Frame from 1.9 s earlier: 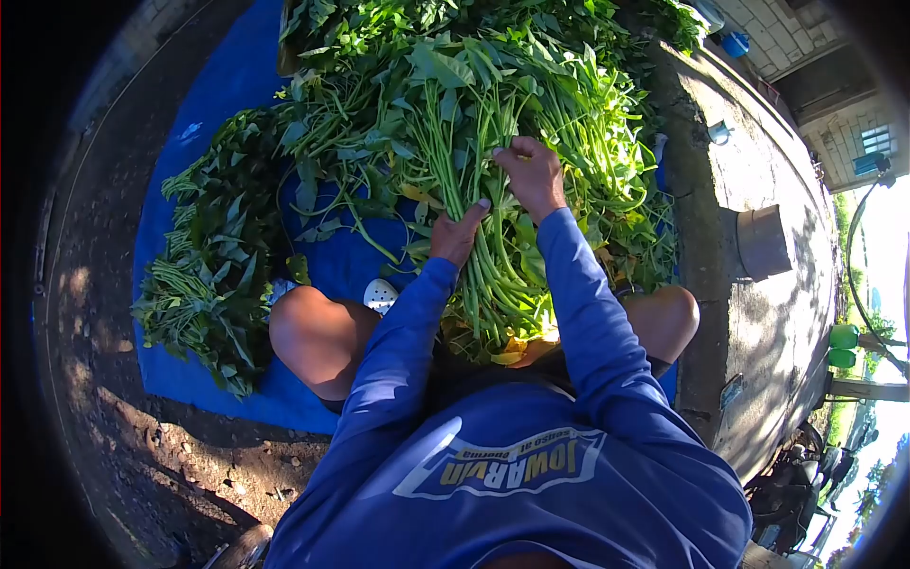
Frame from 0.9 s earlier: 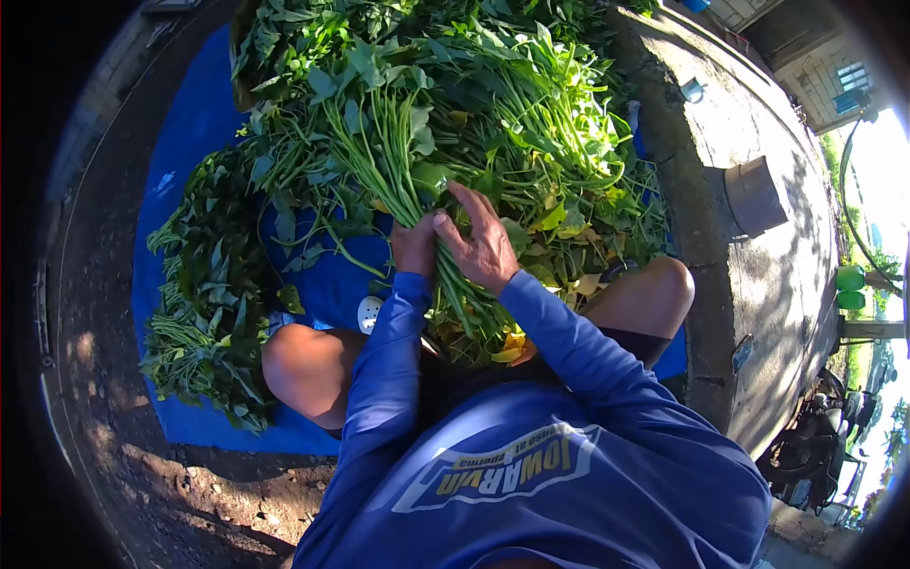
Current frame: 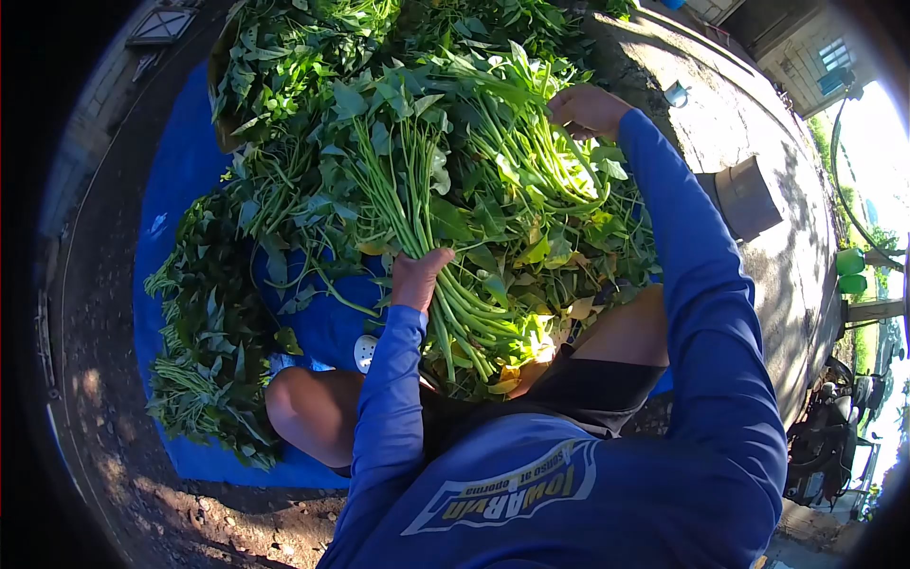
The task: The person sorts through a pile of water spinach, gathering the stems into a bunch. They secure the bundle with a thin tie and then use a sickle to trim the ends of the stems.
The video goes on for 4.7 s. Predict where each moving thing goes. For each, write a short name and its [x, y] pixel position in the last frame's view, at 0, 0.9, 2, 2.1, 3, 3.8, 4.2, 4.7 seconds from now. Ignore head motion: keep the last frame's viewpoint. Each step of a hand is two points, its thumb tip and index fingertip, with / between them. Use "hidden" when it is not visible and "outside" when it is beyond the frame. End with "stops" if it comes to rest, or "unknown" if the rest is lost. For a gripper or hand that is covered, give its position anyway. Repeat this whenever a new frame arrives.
bunch of water spinach: [412, 230] [415, 240] [395, 234] [397, 240] [374, 232] [382, 227] stops
leafy water spinach stem: [537, 102] [437, 238] hidden hidden hidden hidden hidden hidden
leafy water spinach stem: hidden hidden hidden hidden hidden hidden [535, 84] [543, 58]
left hand: [447, 253]/[438, 239] [439, 250]/[444, 247] [435, 249]/[436, 245] [437, 252]/[435, 244] [413, 235]/[407, 225] [420, 247]/[417, 232] [423, 245]/[416, 227] [424, 247]/[424, 237]
right hand: [553, 123]/[550, 119] [451, 271]/[452, 243] [515, 312]/[490, 294] [499, 340]/[476, 309] [527, 368]/[522, 358] [511, 114]/[513, 88] [530, 83]/[518, 73] [541, 60]/[540, 43]

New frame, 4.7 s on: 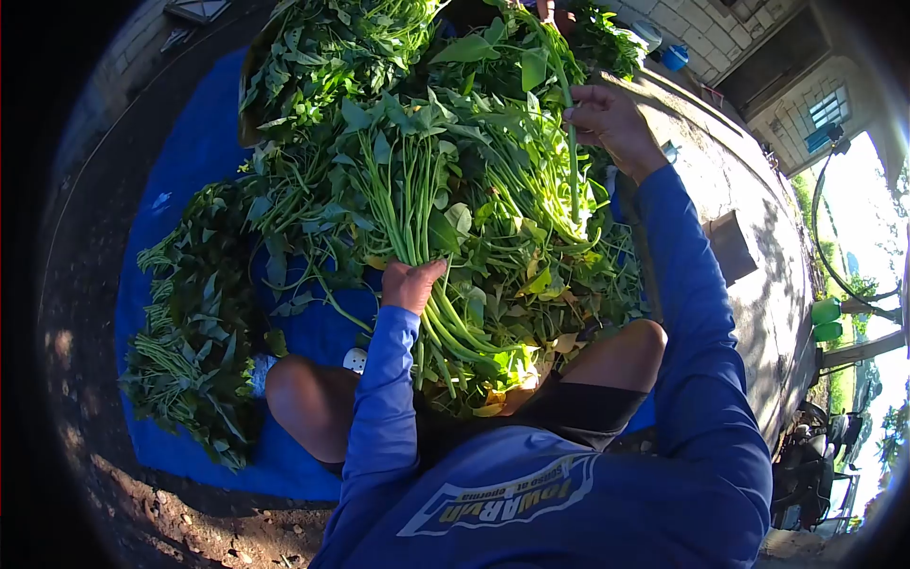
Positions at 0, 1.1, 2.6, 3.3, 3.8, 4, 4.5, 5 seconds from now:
bunch of water spinach: [408, 242] [418, 254] [405, 248] [277, 260] [282, 257] [276, 263] [299, 248] [355, 245]
leafy water spinach stem: [569, 111] [442, 249] hidden hidden hidden hidden hidden hidden
leafy water spinach stem: hidden hidden hidden hidden hidden [401, 210] [490, 82] [600, 83]
left hand: [443, 259]/[442, 251] [444, 270]/[439, 266] [445, 273]/[430, 243] [308, 253]/[294, 243] [317, 252]/[302, 235] [312, 259]/[295, 242] [330, 252]/[317, 237] [389, 255]/[371, 233]
right hand: [568, 112]/[567, 98] [482, 284]/[488, 255] [480, 342]/[468, 345] [473, 239]/[474, 237] [425, 232]/[419, 226] [410, 231]/[409, 223] [485, 83]/[480, 77] [603, 75]/[588, 72]

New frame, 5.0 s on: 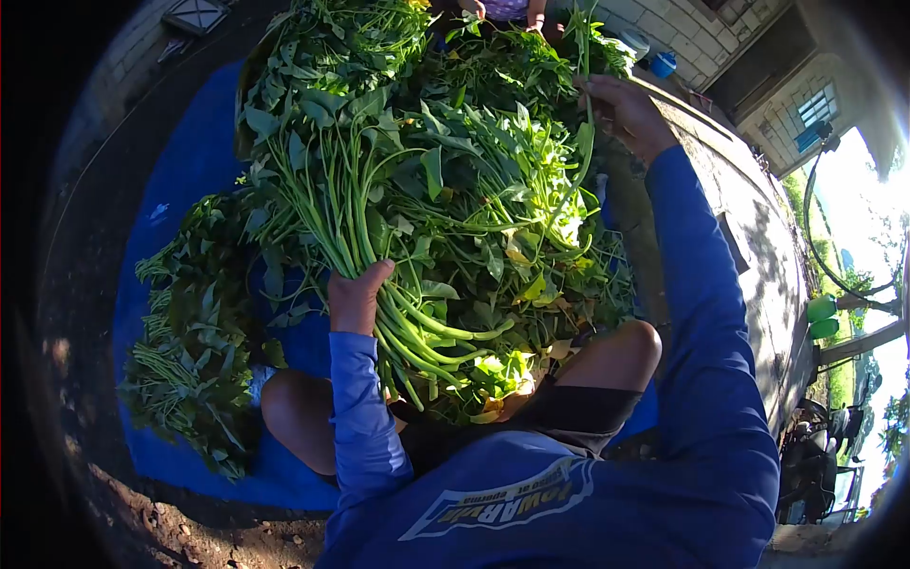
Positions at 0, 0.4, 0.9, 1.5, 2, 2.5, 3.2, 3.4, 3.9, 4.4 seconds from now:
bunch of water spinach: [353, 253] [398, 257] [406, 266] [400, 272] [331, 265] [325, 272] [353, 263] [360, 262] [364, 262] [392, 262]
leafy water spinach stem: [586, 92] [558, 147] [429, 232] hidden hidden hidden hidden hidden hidden hidden
leafy water spinach stem: hidden hidden hidden hidden hidden [456, 208] [528, 188] [514, 230] [511, 250] [452, 234]
left hand: [385, 263]/[367, 242] [429, 269]/[421, 255] [440, 276]/[433, 267] [427, 281]/[419, 277] [372, 274]/[355, 264] [362, 273]/[349, 266] [387, 269]/[377, 261] [396, 270]/[386, 261] [399, 272]/[388, 260] [428, 275]/[419, 265]
right hand: [589, 84]/[574, 82] [559, 148]/[563, 144] [430, 236]/[427, 229] [444, 326]/[442, 308] [487, 229]/[484, 218] [477, 214]/[476, 210] [556, 206]/[548, 188] [539, 241]/[526, 242] [524, 278]/[515, 262] [477, 283]/[470, 261]

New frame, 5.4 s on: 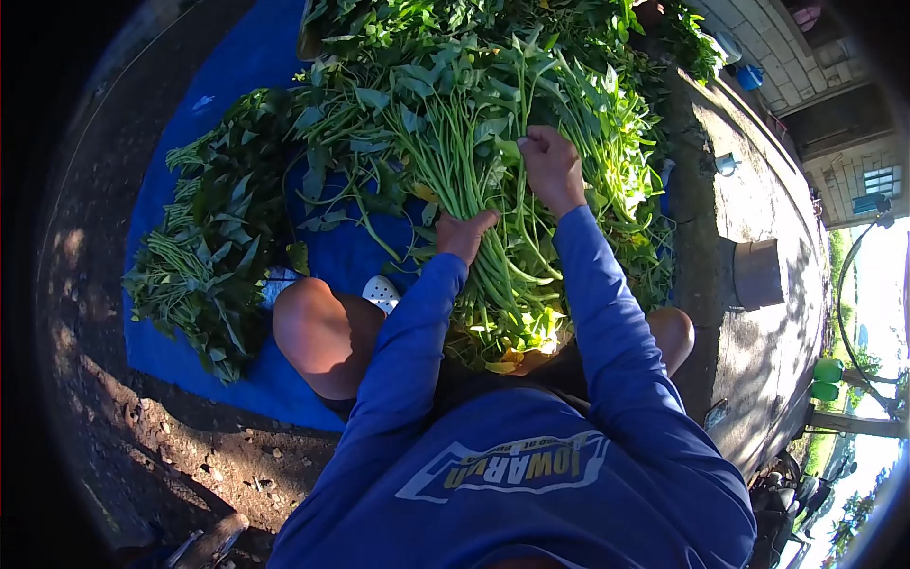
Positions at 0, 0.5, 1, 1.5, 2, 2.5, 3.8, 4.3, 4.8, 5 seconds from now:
bunch of water spinach: [459, 192] [458, 193] [463, 200] [461, 199] [453, 195] [457, 177] [440, 172] [366, 155] [343, 167] [360, 167]
leafy water spinach stem: [522, 139] [480, 162] hidden hidden hidden hidden hidden hidden hidden hidden
leafy water spinach stem: hidden hidden hidden hidden hidden hidden hidden hidden [506, 200] [527, 191]
left hand: [493, 214]/[482, 200] [493, 208]/[482, 193] [488, 212]/[488, 214] [487, 210]/[473, 205] [483, 199]/[483, 193] [485, 190]/[478, 175] [478, 184]/[458, 159] [413, 155]/[377, 123] [381, 166]/[363, 148] [396, 171]/[379, 153]
right hand: [523, 140]/[529, 134] [478, 160]/[478, 158] [500, 246]/[504, 245] [500, 249]/[503, 247] [500, 298]/[499, 285] [574, 302]/[579, 281] [485, 277]/[486, 275] [494, 307]/[498, 314] [498, 222]/[504, 220] [532, 224]/[536, 219]

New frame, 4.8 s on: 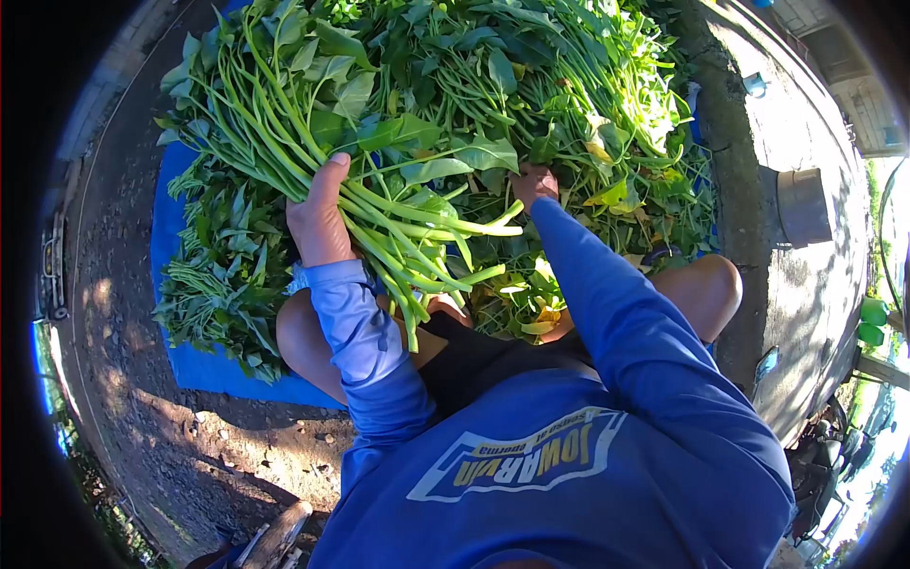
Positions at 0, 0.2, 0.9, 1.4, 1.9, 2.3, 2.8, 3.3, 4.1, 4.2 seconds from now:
bunch of water spinach: [301, 168] [323, 160] [450, 151] [458, 168] [424, 147] [460, 141] [462, 137] [467, 145] [470, 163] [473, 160]
leafy water spinach stem: [515, 149] [532, 137] [562, 74] [483, 156] hidden hidden hidden hidden hidden hidden
leafy water spinach stem: hidden hidden hidden hidden hidden [598, 68] [648, 30] [638, 46] [492, 145] hidden
left hand: [338, 156]/[321, 140] [359, 155]/[342, 138] [489, 159]/[481, 145] [492, 170]/[474, 156] [462, 155]/[455, 145] [497, 156]/[492, 146] [497, 155]/[488, 143] [510, 166]/[499, 157] [506, 182]/[494, 169] [509, 180]/[493, 164]
right hand: [510, 174]/[517, 171] [543, 174]/[549, 167] [572, 110]/[579, 95] [515, 214]/[516, 203] [618, 118]/[617, 111] [602, 81]/[605, 76] [647, 35]/[645, 41] [643, 83]/[652, 68] [514, 214]/[513, 201] [523, 157]/[527, 148]

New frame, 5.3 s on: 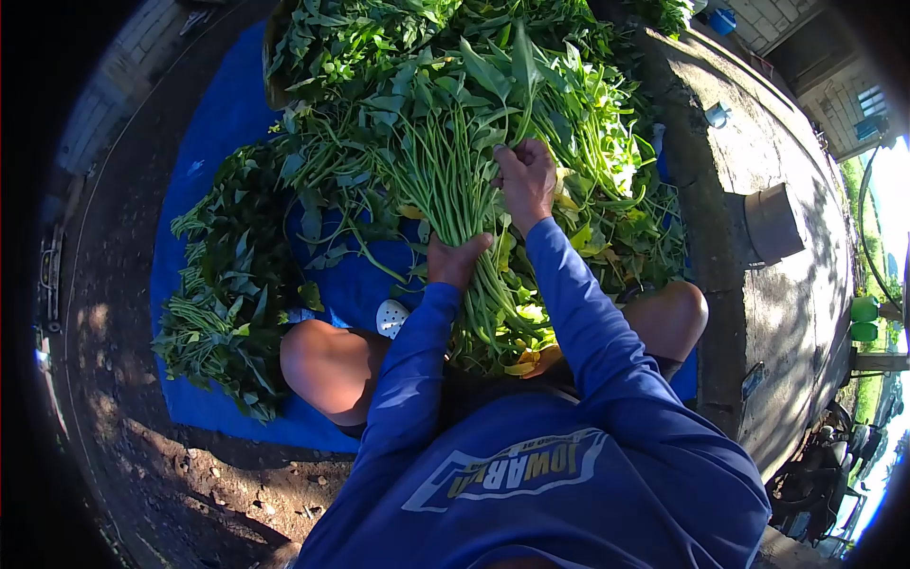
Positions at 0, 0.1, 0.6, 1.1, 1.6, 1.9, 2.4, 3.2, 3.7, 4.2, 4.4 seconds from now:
bunch of water spinach: [455, 213] [459, 214] [516, 107] [564, 122] [651, 87] [660, 80] [653, 46] [594, 329] [568, 343] [539, 362] [539, 364]
leafy water spinach stem: [520, 114] [544, 123] hidden hidden hidden hidden hidden hidden hidden hidden hidden
left hand: [487, 237]/[468, 218] [489, 241]/[468, 220] [459, 168]/[440, 120] [510, 146]/[516, 107] [636, 127]/[622, 105] [663, 115]/[643, 96] [636, 84]/[626, 50] [550, 317]/[551, 298] [526, 371]/[526, 345] [484, 364]/[452, 352] [487, 357]/[452, 335]
right hand: [499, 146]/[508, 148] [508, 149]/[516, 153] [580, 244]/[576, 234] [640, 377]/[633, 348] [618, 248]/[606, 234] [606, 202]/[596, 198] [642, 342]/[642, 333] [576, 316]/[584, 311] [565, 366]/[569, 342] [564, 399]/[560, 376] [562, 399]/[557, 378]

